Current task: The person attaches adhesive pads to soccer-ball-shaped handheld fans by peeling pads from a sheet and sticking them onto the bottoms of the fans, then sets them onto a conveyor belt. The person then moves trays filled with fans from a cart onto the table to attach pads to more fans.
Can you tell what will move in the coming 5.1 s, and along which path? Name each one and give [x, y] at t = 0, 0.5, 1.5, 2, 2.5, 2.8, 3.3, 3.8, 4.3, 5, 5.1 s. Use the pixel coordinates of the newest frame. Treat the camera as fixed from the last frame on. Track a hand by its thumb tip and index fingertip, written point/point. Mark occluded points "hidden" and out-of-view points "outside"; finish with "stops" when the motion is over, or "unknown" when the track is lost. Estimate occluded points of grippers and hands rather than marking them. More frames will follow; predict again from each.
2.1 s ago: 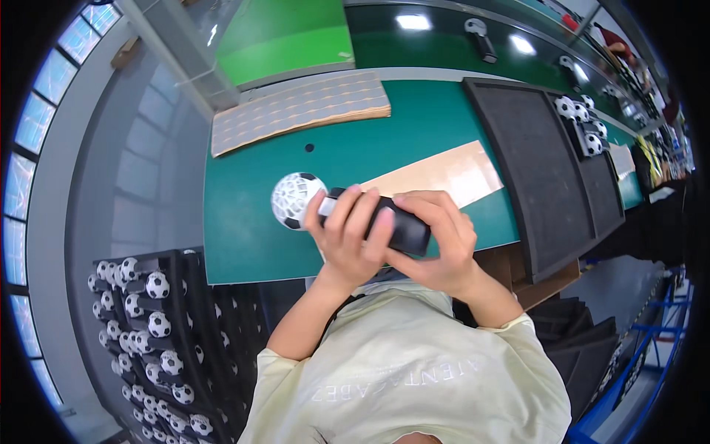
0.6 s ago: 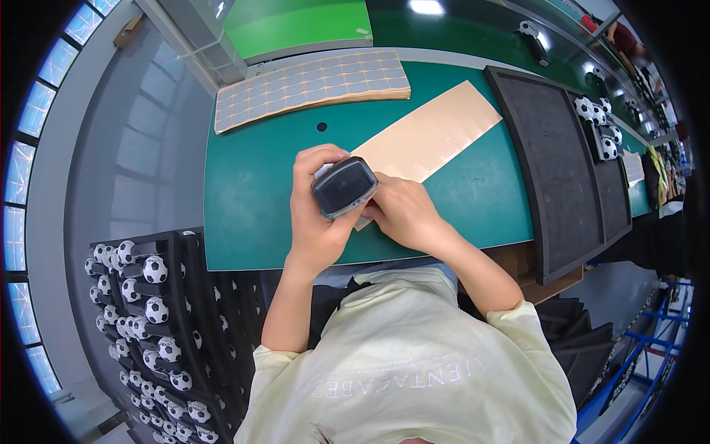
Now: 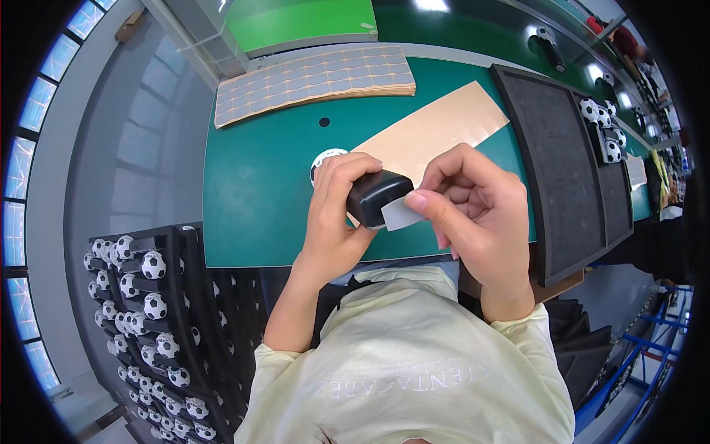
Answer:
soccer-ball handheld fan: [361, 189] [358, 186] [357, 181] [413, 167] [490, 17] [530, 31] stops
soccer-ball handheld fan: [591, 122] [591, 122] [591, 122] [591, 122] [591, 122] [591, 122] [595, 113] [329, 177] [300, 157] [345, 180] [349, 179]
gray adhesive pad: [402, 212] [389, 206] [382, 201] [451, 188] [503, 35] [541, 38] [541, 38] hidden hidden hidden hidden
gray adhesive pad: [355, 195] [355, 195] [355, 195] [355, 195] [355, 195] hidden hidden hidden [345, 196] [397, 240] [371, 222]
left hand: [380, 212]/[376, 169] [378, 207]/[375, 167] [387, 206]/[371, 162] [440, 197]/[407, 129] [437, 216]/[435, 174] [446, 208]/[446, 177] [439, 206]/[449, 171] [365, 171]/[358, 150] [325, 162]/[284, 137] [350, 192]/[322, 150] [355, 195]/[340, 152]
right hand: [411, 202]/[427, 196] [399, 192]/[415, 186] [390, 189]/[411, 170] [453, 149]/[429, 167] [498, 23]/[490, 26] [541, 41]/[548, 38] [606, 126]/[621, 129] [420, 211]/[404, 171] [350, 189]/[354, 180] [385, 220]/[400, 215] [373, 208]/[390, 203]

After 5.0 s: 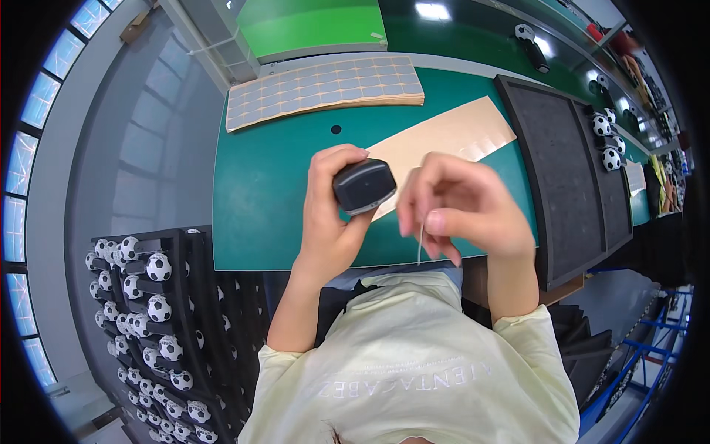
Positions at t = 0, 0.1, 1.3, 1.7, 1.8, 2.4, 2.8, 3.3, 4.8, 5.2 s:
soccer-ball handheld fan: [361, 185] [364, 185] hidden [362, 188] [362, 188] [371, 181] [422, 176] [511, 35] [540, 55] [540, 55]
soccer-ball handheld fan: [601, 133] [601, 133] [601, 133] [601, 133] [601, 133] [601, 133] [601, 133] [601, 133] [288, 193] [294, 177]
gray adhesive pad: [422, 241] [399, 223] hidden [387, 202] [387, 202] [382, 188] [468, 194] [517, 47] hidden hidden
left hand: [376, 196]/[354, 156] [380, 199]/[371, 158] unknown
right hand: [420, 220]/[431, 217] [410, 210]/[424, 206] unknown

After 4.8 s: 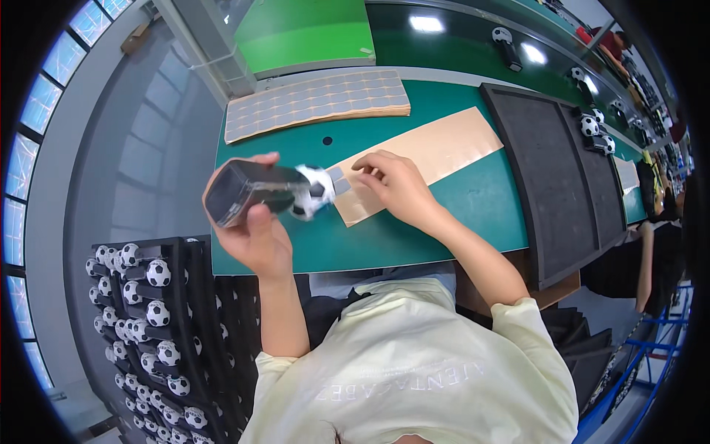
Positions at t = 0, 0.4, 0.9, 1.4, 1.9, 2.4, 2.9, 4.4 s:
soccer-ball handheld fan: [270, 191] [257, 178] [268, 164] [284, 186] [298, 189] [295, 187] hidden [460, 60]
gray adhesive pad: [342, 186] [338, 189] [337, 190] [378, 229] [358, 212] [358, 214] [358, 215] [467, 97]
left hand: [258, 211]/[234, 162] [295, 185]/[262, 153] [306, 186]/[272, 152] [332, 208]/[308, 168] [349, 217]/[335, 176] [352, 217]/[334, 174] unknown
right hand: [358, 179]/[353, 172] [341, 185]/[347, 178] [341, 184]/[347, 177] [365, 211]/[377, 201] [350, 195]/[362, 190] [344, 194]/[354, 187] [342, 194]/[355, 187] [482, 77]/[466, 73]

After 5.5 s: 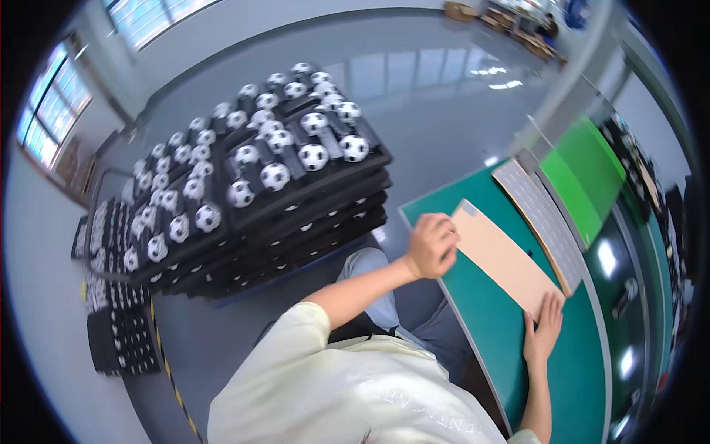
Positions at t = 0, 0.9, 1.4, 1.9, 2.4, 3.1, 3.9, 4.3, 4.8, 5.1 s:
black tray of soccer-ball fans: [297, 139] [284, 147] [283, 133] [284, 123] [283, 121] [278, 107] [293, 83] [290, 79] [280, 81] [270, 90]
left hand: [452, 248]/[456, 239] [233, 224]/[232, 227] [228, 173]/[234, 177] [226, 150]/[240, 153] [215, 123]/[227, 134] [225, 107]/[232, 115] [239, 92]/[243, 98] [233, 99]/[236, 104] [229, 88]/[230, 93] [217, 96]/[217, 101]
right hand: [529, 315]/[550, 293] [373, 117]/[377, 106] [331, 92]/[326, 98] [325, 70]/[320, 76] [323, 67]/[319, 76] [308, 50]/[307, 56] [328, 49]/[326, 55] [324, 47]/[323, 53] [315, 47]/[315, 52] [308, 50]/[307, 56]

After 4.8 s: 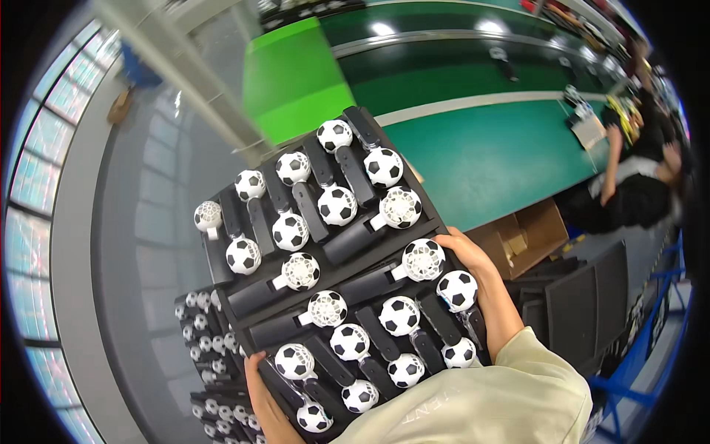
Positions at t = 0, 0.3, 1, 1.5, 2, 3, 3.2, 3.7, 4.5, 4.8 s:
black tray of soccer-ball fans: [338, 277] [325, 299] [334, 293] [346, 283] [338, 277] outside stops
black tray of soccer-ball fans: [227, 420] [227, 420] [227, 420] [227, 420] [227, 420] [227, 420] [227, 420] [606, 402] [609, 409] [614, 420]
left hand: [255, 351]/[261, 353] [244, 375]/[247, 373] [252, 394]/[264, 393] [266, 387]/[277, 387] outside [633, 375]/[635, 372] [640, 372]/[641, 367] [631, 366]/[624, 362] [640, 376]/[637, 374] [641, 394]/[639, 394]
right hand: [431, 239]/[420, 228] [420, 266]/[410, 262] [458, 265]/[443, 270] [467, 248]/[456, 256] [460, 240]/[446, 250] outside outside [585, 438]/[582, 430] [586, 437]/[575, 433] [592, 438]/[586, 434]

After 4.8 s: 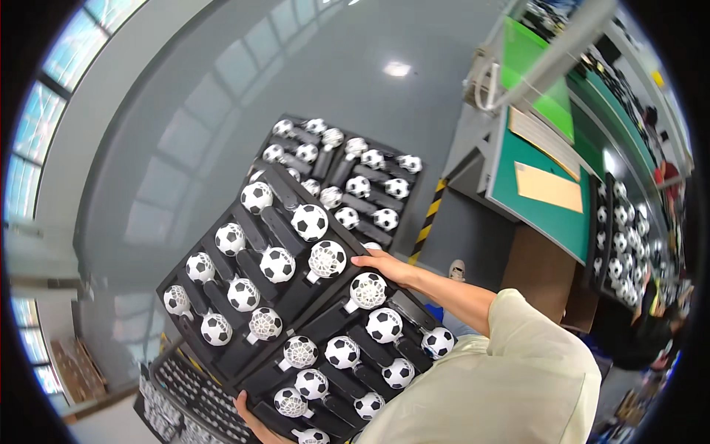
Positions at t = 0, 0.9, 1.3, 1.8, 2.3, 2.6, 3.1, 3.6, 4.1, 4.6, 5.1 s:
black tray of soccer-ball fans: [621, 242] [621, 242] hidden hidden hidden hidden [399, 405] [406, 397] [409, 373] [394, 372] [394, 372]
black tray of soccer-ball fans: [302, 311] [295, 341] [300, 345] [307, 314] [313, 316] [324, 293] [333, 329] [335, 323] [310, 319] stops
blue plastic stool: [463, 293] [463, 293] [463, 293] [463, 293] [463, 293] [463, 293] [463, 293] [463, 293] [463, 293] [472, 272] [465, 258]
left hand: [270, 402]/[251, 388] [243, 400]/[245, 394] [244, 402]/[246, 397] [258, 371]/[261, 367] [260, 375]/[262, 369] [310, 428]/[301, 419] [370, 378]/[361, 380] [367, 378]/[356, 377] [389, 366]/[373, 377] [467, 365]/[451, 362] [482, 370]/[470, 366]
right hand: [353, 259]/[350, 258] [359, 266]/[353, 273] [362, 263]/[354, 275] [368, 247]/[365, 257] [370, 233]/[368, 243] [380, 225]/[369, 237] [420, 297]/[404, 303] [416, 296]/[400, 306] [397, 280]/[384, 292] [461, 280]/[461, 263] [473, 251]/[471, 241]

